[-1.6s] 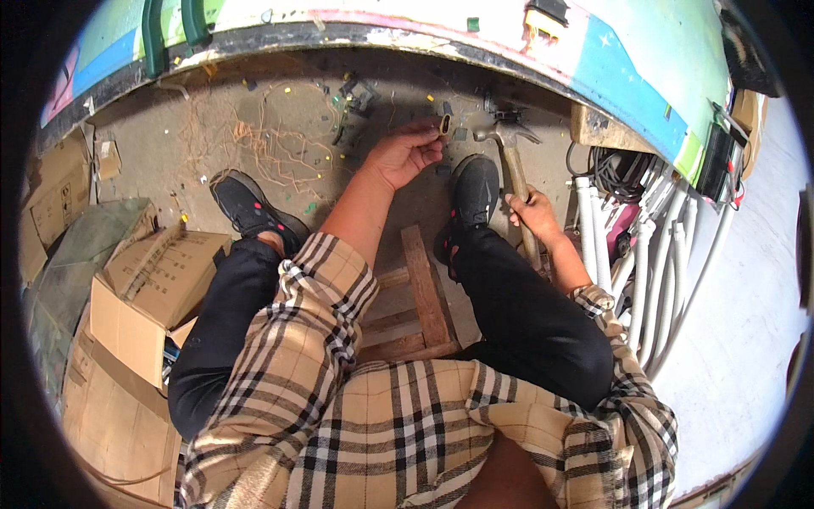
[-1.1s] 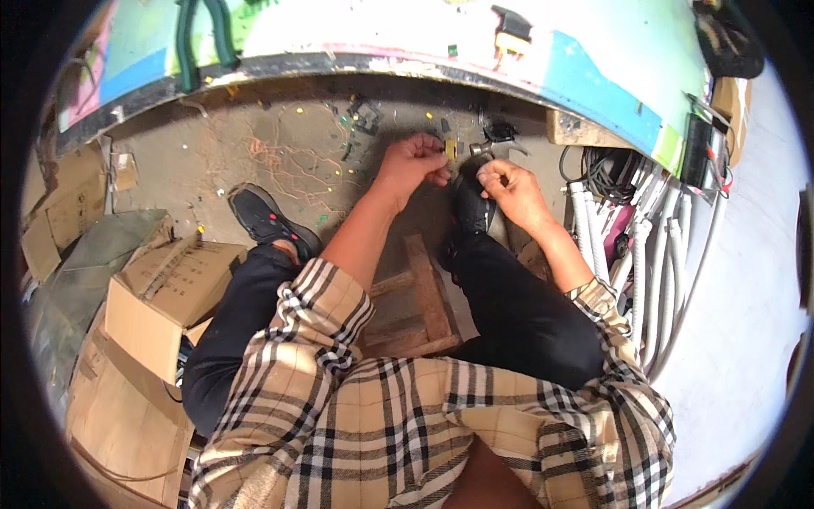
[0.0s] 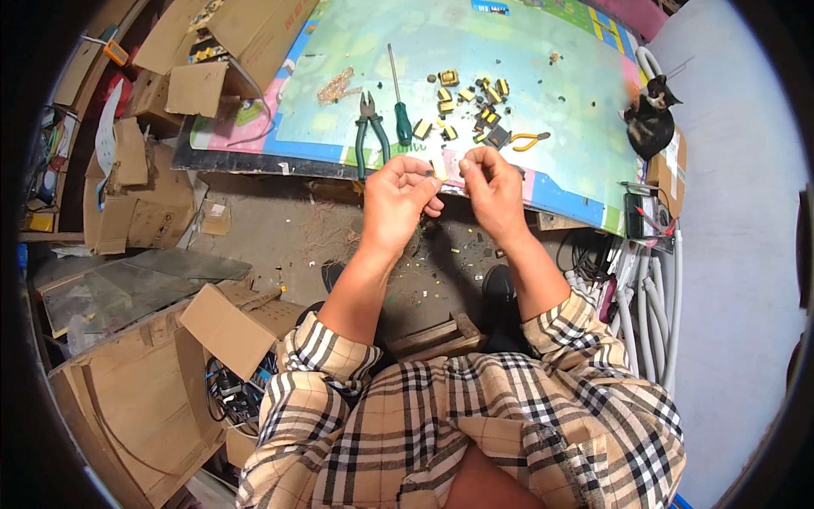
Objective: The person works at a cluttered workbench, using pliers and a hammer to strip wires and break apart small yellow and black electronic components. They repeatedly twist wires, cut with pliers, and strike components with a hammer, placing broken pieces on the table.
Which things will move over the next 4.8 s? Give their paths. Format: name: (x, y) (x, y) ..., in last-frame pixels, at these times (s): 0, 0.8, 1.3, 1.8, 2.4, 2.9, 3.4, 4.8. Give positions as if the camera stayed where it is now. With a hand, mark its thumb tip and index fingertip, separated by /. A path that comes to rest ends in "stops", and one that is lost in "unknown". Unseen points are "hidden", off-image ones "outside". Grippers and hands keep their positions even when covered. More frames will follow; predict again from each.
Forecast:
yellow-handled cutting pliers: (529, 140) (532, 136) (434, 167) (460, 153) (464, 151) (463, 153) (468, 151) (477, 150)
small yellow and black transformer: (439, 169) (415, 161) (415, 137) (441, 129) (438, 122) (443, 126) hidden (445, 124)
left hand: (437, 180)/(431, 171) (421, 164)/(417, 156) (414, 148)/(414, 138) (440, 137)/(438, 131) (437, 129)/(432, 124) (443, 136)/(435, 132) unknown
right hand: (462, 164)/(465, 166) (528, 137)/(534, 144) (425, 166)/(419, 172) (446, 164)/(442, 186) (453, 157)/(463, 156) (457, 162)/(473, 156) (462, 161)/(480, 156) (467, 155)/(478, 156)

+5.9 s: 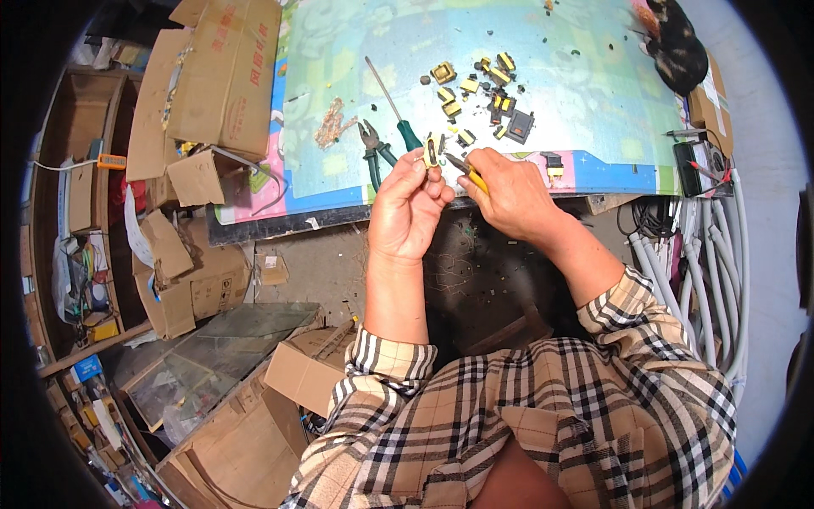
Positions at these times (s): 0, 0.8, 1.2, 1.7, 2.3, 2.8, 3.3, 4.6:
yellow-handled cutting pliers: (472, 176) (470, 174) (471, 174) (467, 186) (504, 152) (502, 157) (493, 198) (495, 159)
small yellow and black transformer: (431, 153) (433, 151) (434, 152) (432, 158) (449, 159) (467, 167) (457, 174) (466, 168)
left hand: (418, 162)/(426, 151) (435, 164)/(425, 161) (438, 165)/(427, 163) (434, 171)/(426, 169) (444, 173)/(441, 161) (455, 178)/(452, 169) (446, 179)/(441, 169) (457, 172)/(449, 152)
right hand: (464, 182)/(479, 170) (469, 182)/(487, 168) (469, 182)/(490, 171) (476, 193)/(487, 192) (486, 157)/(492, 168) (480, 165)/(481, 157) (480, 184)/(477, 172) (470, 174)/(469, 172)

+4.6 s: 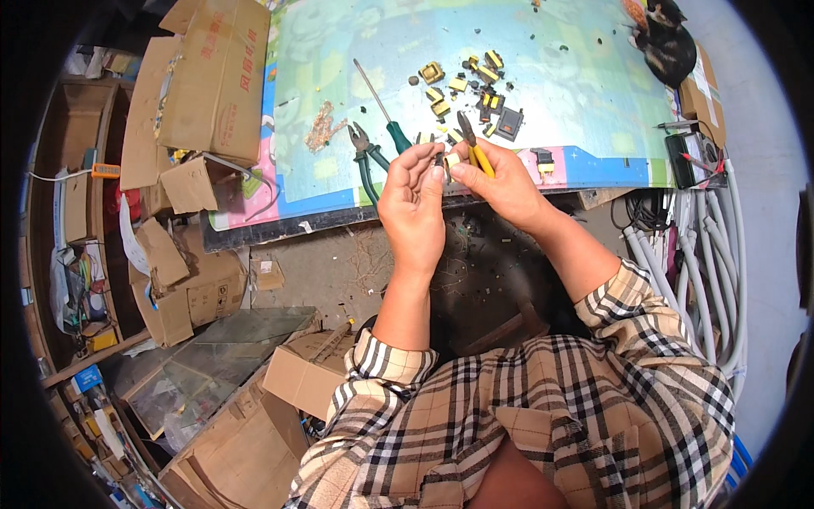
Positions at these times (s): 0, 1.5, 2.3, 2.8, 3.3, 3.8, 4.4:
yellow-handled cutting pliers: (478, 151) (473, 158) (486, 146) (482, 150) (504, 136) (526, 117) (556, 112)
small yellow and black transformer: (449, 162) (448, 158) (456, 167) (448, 175) (440, 176) (437, 190) (475, 263)
left hand: (439, 166)/(430, 146) (442, 169)/(436, 159) (450, 173)/(453, 176) (453, 182)/(448, 178) (444, 183)/(439, 177) (424, 195)/(439, 195) (473, 265)/(472, 260)
right hand: (453, 168)/(453, 166) (451, 171)/(453, 169) (464, 157)/(472, 157) (461, 160)/(468, 165) (494, 144)/(504, 138) (515, 121)/(527, 115) (596, 211)/(594, 214)

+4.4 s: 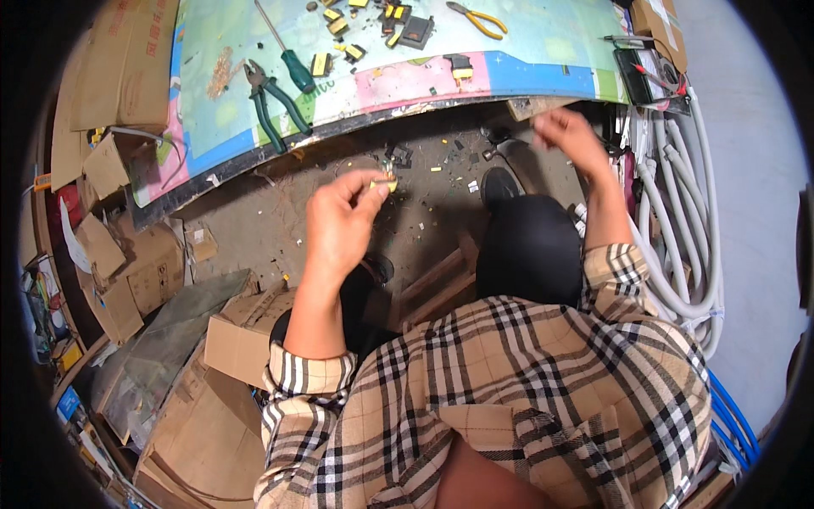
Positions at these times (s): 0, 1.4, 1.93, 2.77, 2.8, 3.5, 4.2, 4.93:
claw hammer with wooden handle: (511, 169) (602, 159) (608, 134) (577, 150) (577, 150) (609, 123) (578, 144) (571, 146)
small yellow and black transformer: (385, 185) (523, 113) (527, 110) stops
left hand: (382, 187)/(383, 181) (521, 118)/(515, 115) (528, 116)/(521, 114) (525, 114)/(518, 111) (526, 113)/(519, 111) (526, 113)/(520, 116) stops
right hand: (539, 125)/(537, 130) (592, 197)/(599, 183) (595, 176)/(606, 169) (572, 180)/(583, 171) (573, 180)/(584, 172) (596, 159)/(606, 151) (577, 172)/(588, 164) (566, 167)/(578, 162)

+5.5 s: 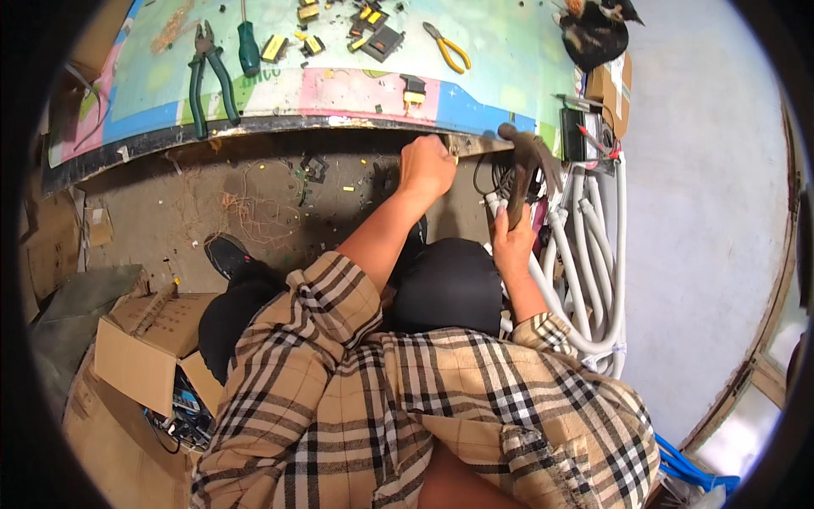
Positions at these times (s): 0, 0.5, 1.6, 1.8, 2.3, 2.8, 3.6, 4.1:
claw hammer with wooden handle: (520, 185) (471, 195) (500, 196) (500, 193) (501, 194) (505, 194) (521, 188) (488, 196)
small yellow and black transformer: (454, 155) (417, 144) (448, 151) (449, 150) (452, 148) (446, 153) stops
left hand: (450, 160)/(444, 162) (419, 147)/(409, 151) (448, 152)/(445, 148) (449, 153)/(446, 150) (453, 152)/(447, 149) (451, 150)/(447, 149) stops
right hand: (498, 210)/(505, 212) (470, 223)/(484, 219) (489, 225)/(500, 223) (490, 223)/(503, 217) (493, 221)/(506, 213) (494, 219)/(506, 217) (498, 214)/(509, 209) (487, 223)/(497, 217)

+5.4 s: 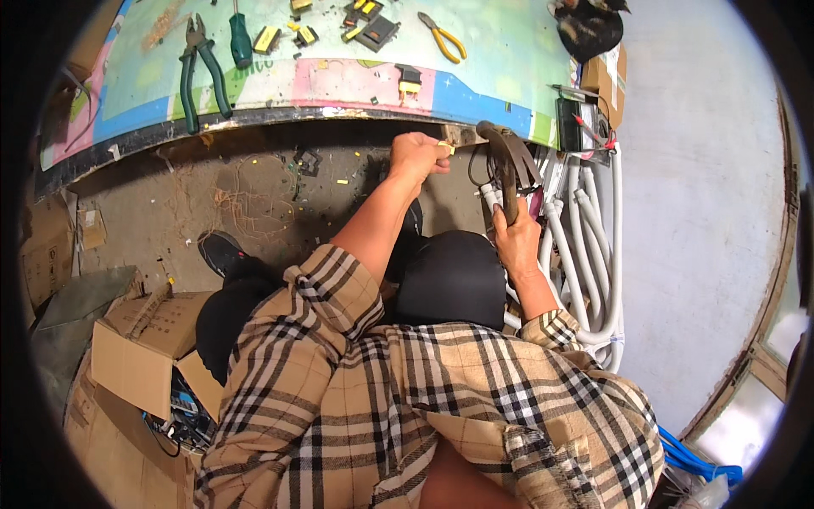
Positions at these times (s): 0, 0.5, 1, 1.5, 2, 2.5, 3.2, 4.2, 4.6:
claw hammer with wooden handle: (507, 182) (500, 188) (493, 189) (505, 178) (534, 131) (649, 179) stops
small yellow and black transformer: (446, 148) (444, 147) (444, 146) (420, 154) (376, 72) (339, 74) (328, 113) (321, 114) (325, 119)
left hand: (448, 148)/(442, 148) (448, 148)/(442, 148) (448, 149)/(443, 149) (413, 156)/(406, 155) (370, 72)/(373, 71) (344, 80)/(340, 64) (332, 121)/(332, 106) (325, 121)/(328, 105) (327, 130)/(328, 116)
right hand: (495, 208)/(508, 208) (489, 210)/(499, 208) (491, 211)/(501, 209) (489, 204)/(502, 204) (506, 118)/(498, 133) (456, 76)/(456, 74) (364, 79)/(371, 67) (354, 123)/(356, 119) (348, 133)/(345, 122)

